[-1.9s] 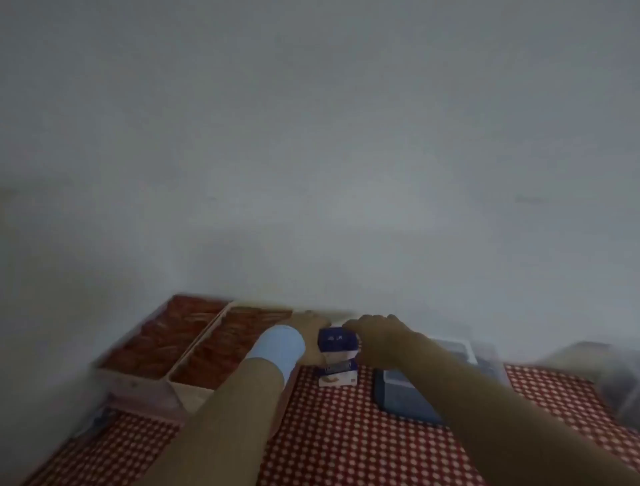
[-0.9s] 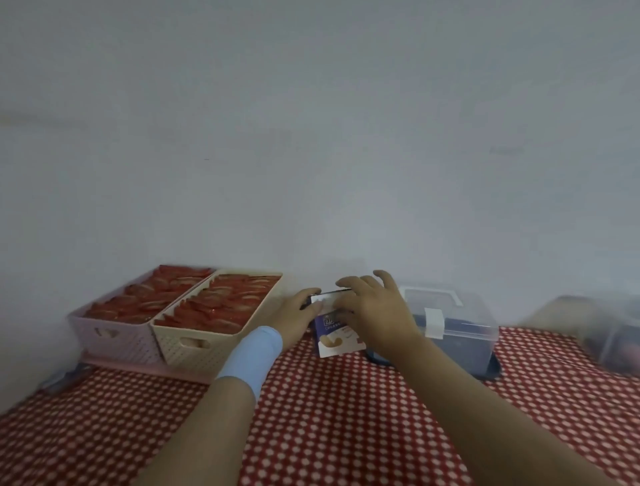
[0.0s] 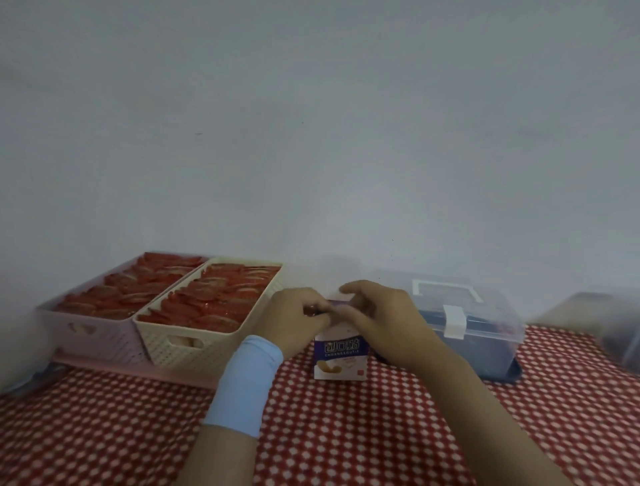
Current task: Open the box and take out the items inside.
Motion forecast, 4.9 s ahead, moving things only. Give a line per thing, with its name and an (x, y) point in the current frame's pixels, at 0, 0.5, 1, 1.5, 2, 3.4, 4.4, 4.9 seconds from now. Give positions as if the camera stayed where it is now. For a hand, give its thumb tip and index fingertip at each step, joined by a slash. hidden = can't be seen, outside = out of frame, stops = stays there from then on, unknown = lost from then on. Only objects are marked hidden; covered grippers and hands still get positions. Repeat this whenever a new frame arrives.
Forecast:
purple and white bandage carton: (341, 346) (340, 344) (348, 344) (352, 344) (349, 342) (331, 334) (366, 316) (366, 316)
transparent storage box with hinged lid: (455, 331) (455, 331) (455, 331) (455, 331) (455, 331) (455, 331) (441, 330) (451, 314)
left hand: (336, 315)/(339, 316) (340, 305)/(342, 304) (327, 279)/(325, 273) (326, 294)/(338, 293) (329, 295)/(336, 281) (334, 302)/(326, 264) (434, 330)/(431, 291) (438, 255)/(428, 241)
right hand: (337, 308)/(336, 296) (348, 303)/(344, 306) (373, 282)/(371, 269) (352, 308)/(342, 294) (372, 302)/(358, 278) (365, 305)/(350, 275) (456, 316)/(457, 305) (485, 257)/(499, 240)

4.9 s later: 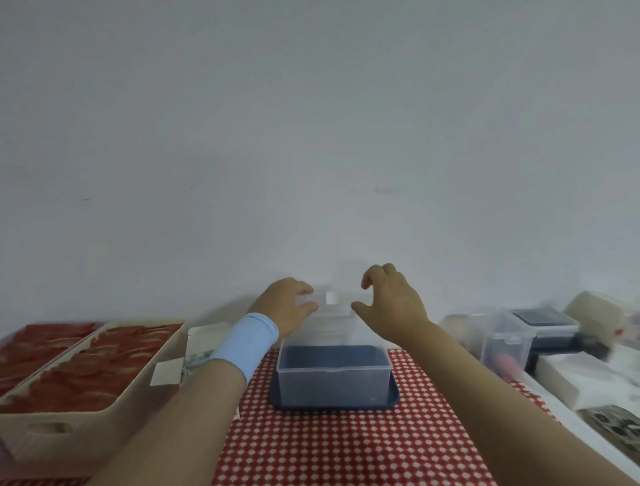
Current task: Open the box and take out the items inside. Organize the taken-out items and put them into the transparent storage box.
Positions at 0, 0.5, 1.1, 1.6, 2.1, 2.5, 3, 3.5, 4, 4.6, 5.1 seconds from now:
purple and white bandage carton: (198, 369) (198, 369) (198, 369) (199, 386) (214, 380) (219, 380) (229, 382) stops
bunch of wrapped bandages: hidden hidden hidden hidden hidden (234, 340) (232, 315) (197, 322) (180, 321) (182, 314) (224, 324)
left hand: (315, 301)/(311, 287) (319, 341)/(313, 305) (258, 326)/(265, 307) (215, 385)/(222, 332) (214, 337)/(231, 329) (222, 340)/(226, 336) (207, 305)/(213, 307) (192, 315)/(207, 315) (188, 314)/(179, 319) (188, 306)/(181, 313) (217, 317)/(229, 319)
right hand: (351, 299)/(362, 283) (356, 334)/(356, 298) (296, 315)/(287, 311) (244, 341)/(240, 342) (237, 341)/(243, 342) (236, 322)/(238, 325) (244, 297)/(242, 301) (209, 307)/(198, 290) (230, 347)/(233, 348) (231, 317)/(234, 324) (235, 306)/(229, 312)

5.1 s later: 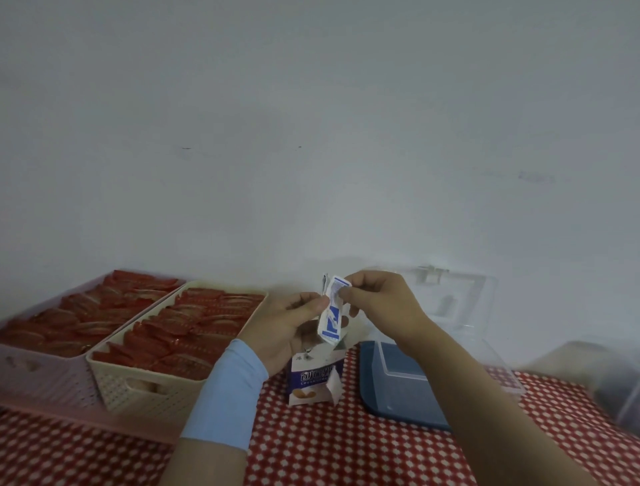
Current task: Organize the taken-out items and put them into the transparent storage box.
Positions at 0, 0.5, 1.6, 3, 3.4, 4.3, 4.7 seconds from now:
purple and white bandage carton: (315, 373) (315, 373) (315, 373) (315, 373) (321, 365) (310, 354) (310, 354)
bunch of wrapped bandages: (331, 309) (287, 297) (354, 309) (389, 315) (402, 323) (396, 387) (391, 392)
left hand: (327, 299)/(335, 303) (291, 288)/(294, 293) (352, 303)/(359, 305) (379, 317)/(381, 317) (338, 375)/(337, 317) (381, 347)/(376, 365) (380, 351)/(381, 364)
right hand: (344, 290)/(338, 296) (338, 331)/(320, 317) (349, 335)/(366, 310) (389, 314)/(389, 319) (406, 324)/(403, 325) (397, 379)/(404, 391) (396, 375)/(402, 391)

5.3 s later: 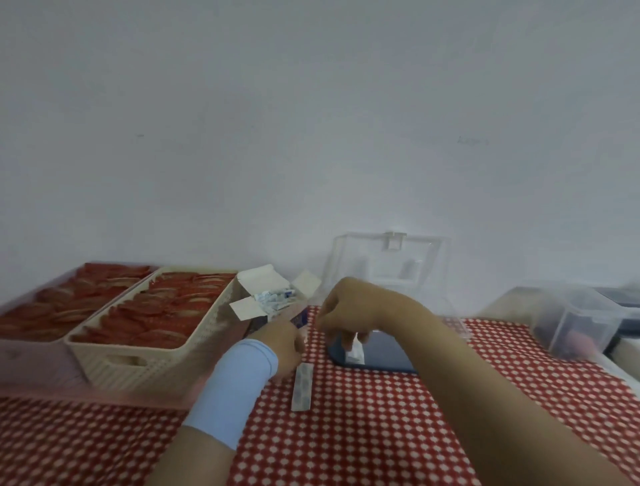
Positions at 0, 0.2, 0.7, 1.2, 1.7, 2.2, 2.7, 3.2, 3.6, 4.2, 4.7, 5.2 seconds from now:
single wrapped bandage: (302, 387) (302, 387) (300, 395) (277, 360) (236, 283) (242, 283) (244, 281) (242, 273) (283, 279) hidden hidden hidden
bunch of wrapped bandages: hidden hidden hidden hidden hidden hidden hidden (283, 278) (299, 280) (328, 299) (322, 282) (327, 289)
left hand: (296, 348)/(303, 355) (282, 364)/(286, 373) (291, 375)/(293, 366) (274, 336)/(274, 352) (229, 272)/(232, 275) (235, 270)/(238, 273) (237, 269)/(242, 270) (237, 261)/(243, 266) (287, 261)/(296, 266) (330, 285)/(344, 288) (325, 275)/(337, 278) (330, 285)/(342, 286)
right hand: (325, 325)/(326, 333) (314, 372)/(300, 357) (307, 375)/(304, 354) (289, 318)/(282, 320) (274, 289)/(259, 281) (272, 277)/(269, 278) (278, 283)/(277, 266) (289, 258)/(286, 260) (305, 255)/(298, 256) (332, 275)/(324, 259) (319, 311)/(329, 288) (315, 325)/(330, 294)

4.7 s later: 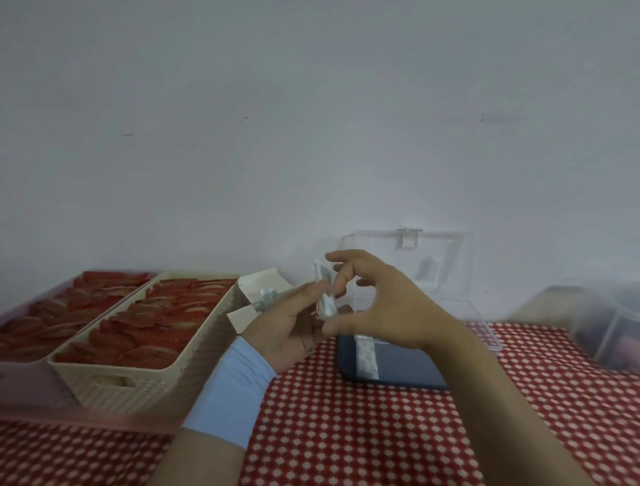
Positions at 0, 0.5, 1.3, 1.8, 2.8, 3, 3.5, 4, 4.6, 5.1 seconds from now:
purple and white bandage carton: (264, 305) (264, 305) (264, 305) (264, 305) (264, 305) (264, 305) (264, 305) (264, 305) (264, 305) (265, 331)
bunch of wrapped bandages: (325, 291) (331, 298) (363, 286) (391, 277) (392, 360) (394, 359) (393, 359) (385, 360) (379, 359) (379, 359)
left hand: (328, 282)/(343, 285) (334, 293)/(349, 293) (355, 287)/(358, 288) (383, 279)/(379, 280) (360, 313)/(351, 324) (362, 312)/(351, 323) (363, 311)/(352, 321) (365, 312)/(354, 324) (267, 276)/(270, 265) (272, 323)/(262, 269)
right hand: (321, 325)/(333, 297) (319, 341)/(335, 304) (368, 268)/(366, 274) (388, 270)/(391, 275) (386, 345)/(405, 348) (391, 348)/(406, 350) (399, 343)/(410, 346) (402, 347)/(409, 350) (345, 256)/(333, 259) (272, 294)/(273, 297)

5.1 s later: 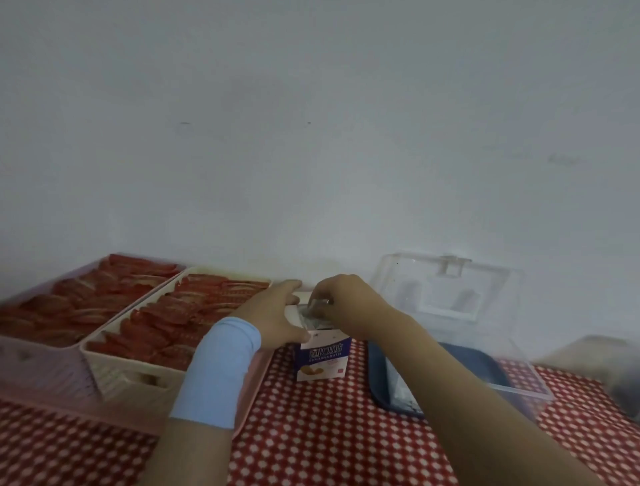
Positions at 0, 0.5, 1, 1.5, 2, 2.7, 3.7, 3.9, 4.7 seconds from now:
bunch of wrapped bandages: (316, 310) (325, 284) (320, 281) (324, 275) (280, 262) (293, 269) (293, 271) (283, 265) (336, 278)
left hand: (310, 337)/(301, 278) (313, 264)/(319, 273) (317, 268)/(333, 266) (319, 268)/(339, 269) (287, 258)/(283, 261) (304, 265)/(294, 267) (302, 268)/(293, 271) (290, 262)/(282, 265) (332, 270)/(347, 271)
right hand: (311, 306)/(310, 308) (336, 260)/(332, 263) (327, 257)/(323, 229) (313, 320)/(329, 275) (335, 284)/(326, 287) (325, 301)/(327, 305) (320, 294)/(319, 294) (328, 278)/(327, 282) (344, 257)/(339, 256)

